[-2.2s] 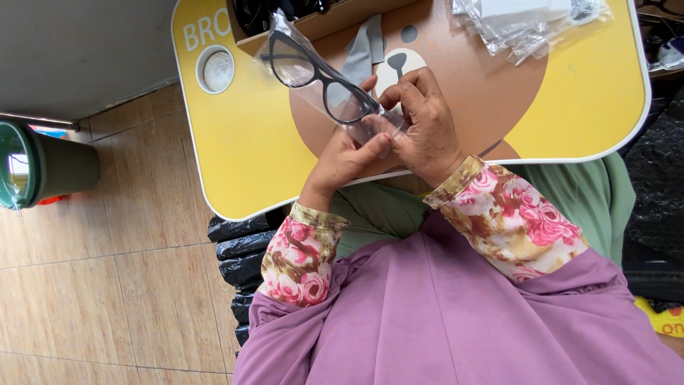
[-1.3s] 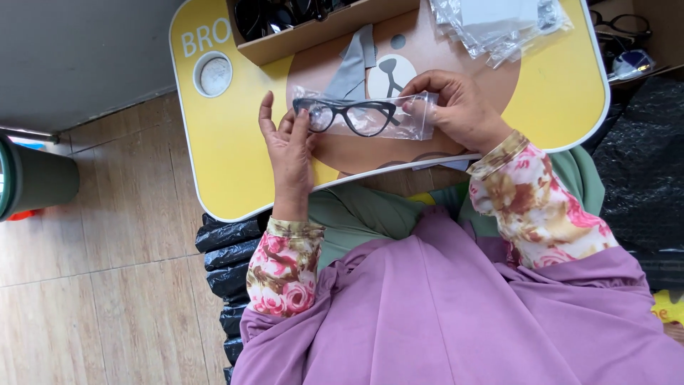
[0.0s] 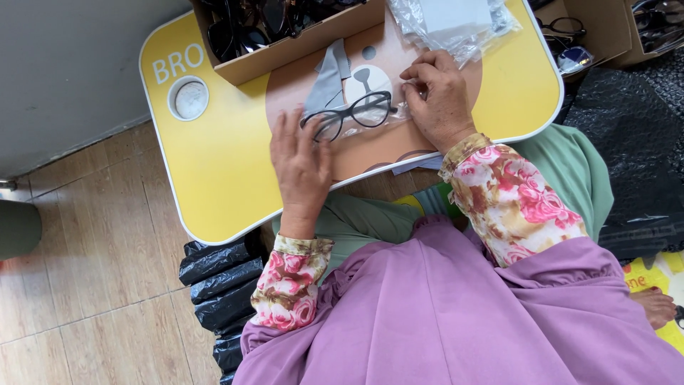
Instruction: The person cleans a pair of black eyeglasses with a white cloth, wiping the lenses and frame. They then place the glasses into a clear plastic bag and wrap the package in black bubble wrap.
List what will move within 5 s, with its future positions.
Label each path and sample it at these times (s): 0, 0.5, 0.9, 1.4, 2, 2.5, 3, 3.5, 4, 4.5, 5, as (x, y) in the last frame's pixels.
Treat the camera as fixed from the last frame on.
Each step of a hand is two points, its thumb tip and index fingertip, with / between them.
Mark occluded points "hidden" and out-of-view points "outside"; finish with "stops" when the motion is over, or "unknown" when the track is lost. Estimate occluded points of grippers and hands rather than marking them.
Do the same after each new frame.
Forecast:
black eyeglasses in a clear plastic bag: (348, 117) (354, 112) (353, 112) (354, 110) (354, 107) (350, 102) (350, 102) (358, 109) (352, 103) (350, 127) (350, 127)
black bubble wrap sheet: (625, 139) (625, 139) (625, 139) (625, 139) (625, 139) (625, 139) (625, 139) (625, 139) (625, 139) (631, 123) outside
left hand: (325, 138)/(319, 122) (342, 147)/(334, 121) (343, 149)/(335, 119) (343, 151)/(335, 118) (346, 152)/(335, 118) (346, 148)/(329, 110) (343, 145)/(320, 110) (355, 150)/(340, 116) (354, 153)/(338, 116) (368, 132)/(353, 104) (449, 145)/(451, 118)
right hand: (409, 81)/(404, 76) (413, 75)/(407, 74) (417, 77)/(407, 79) (406, 79)/(403, 72) (407, 80)/(407, 78) (406, 76)/(408, 76) (406, 80)/(402, 77) (414, 82)/(410, 82) (482, 97)/(483, 88) (651, 129)/(678, 116) (663, 97)/outside

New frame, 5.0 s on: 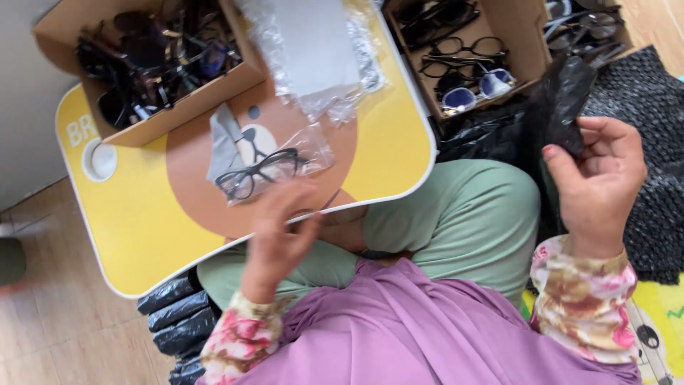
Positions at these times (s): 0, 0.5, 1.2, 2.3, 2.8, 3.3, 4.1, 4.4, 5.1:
black bubble wrap sheet: (558, 107) (314, 156) (232, 176) (225, 177) (228, 181) (235, 180) (237, 181) (235, 180) (232, 168)
left hand: (316, 211)/(313, 186) (304, 208)/(291, 176) (211, 171)/(196, 157) (219, 170)/(204, 153) (216, 169)/(203, 153) (215, 167)/(205, 154) (203, 165)/(204, 159) (199, 165)/(200, 159) (213, 168)/(212, 169)
right hand: (543, 146)/(578, 124) (310, 235)/(297, 204) (277, 109)/(277, 71) (275, 120)/(266, 89) (275, 122)/(267, 94) (279, 113)/(278, 111) (284, 117)/(285, 116) (282, 116)/(278, 112) (284, 94)/(285, 76)

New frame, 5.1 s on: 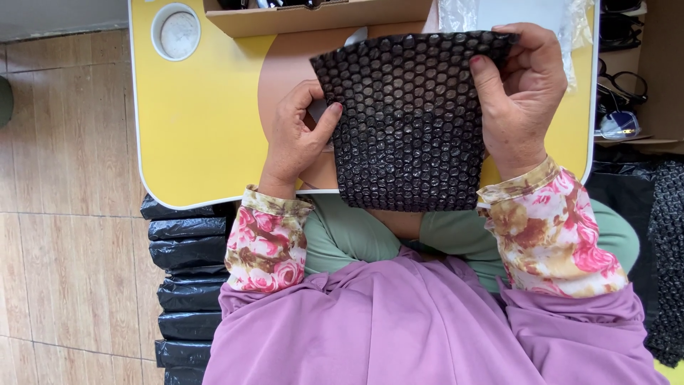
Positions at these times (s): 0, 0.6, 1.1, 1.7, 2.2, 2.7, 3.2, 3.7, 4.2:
black bubble wrap sheet: (408, 122) (399, 129) (389, 125) (389, 109) (392, 107) (392, 108) (388, 106) (383, 105) (332, 105)
left hand: (337, 104)/(333, 103) (324, 91)/(322, 94) (310, 86)/(312, 73) (307, 83)/(310, 80) (316, 87)/(313, 76) (324, 95)/(310, 73) (321, 92)/(307, 71) (320, 90)/(304, 73) (262, 104)/(240, 82)
right hand: (476, 53)/(502, 33) (463, 66)/(496, 19) (457, 71)/(483, 33) (456, 72)/(479, 35) (456, 67)/(483, 35) (461, 65)/(487, 34) (458, 65)/(489, 37) (448, 71)/(479, 58) (413, 129)/(427, 79)

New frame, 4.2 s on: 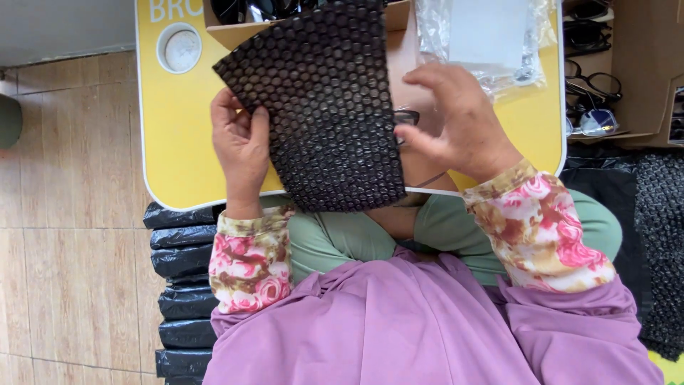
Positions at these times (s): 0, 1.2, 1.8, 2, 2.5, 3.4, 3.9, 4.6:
black eyeglasses in a clear plastic bag: (404, 122) (379, 90) (347, 117) (345, 117) (347, 108) (355, 91) (349, 99) hidden
black bubble wrap sheet: (326, 109) (367, 123) (355, 131) (352, 138) (355, 137) (348, 131) (344, 134) (344, 138)
left hand: (261, 109)/(241, 90) (310, 93)/(306, 67) (294, 88)/(290, 72) (302, 89)/(280, 58) (309, 97)/(306, 85) (297, 109)/(294, 95) (293, 112)/(293, 103) (295, 119)/(292, 108)
right hand: (399, 125)/(409, 79) (414, 119)/(412, 68) (366, 134)/(361, 96) (363, 134)/(357, 95) (361, 124)/(361, 86) (385, 98)/(384, 111) (406, 86)/(385, 65) (388, 101)/(370, 68)

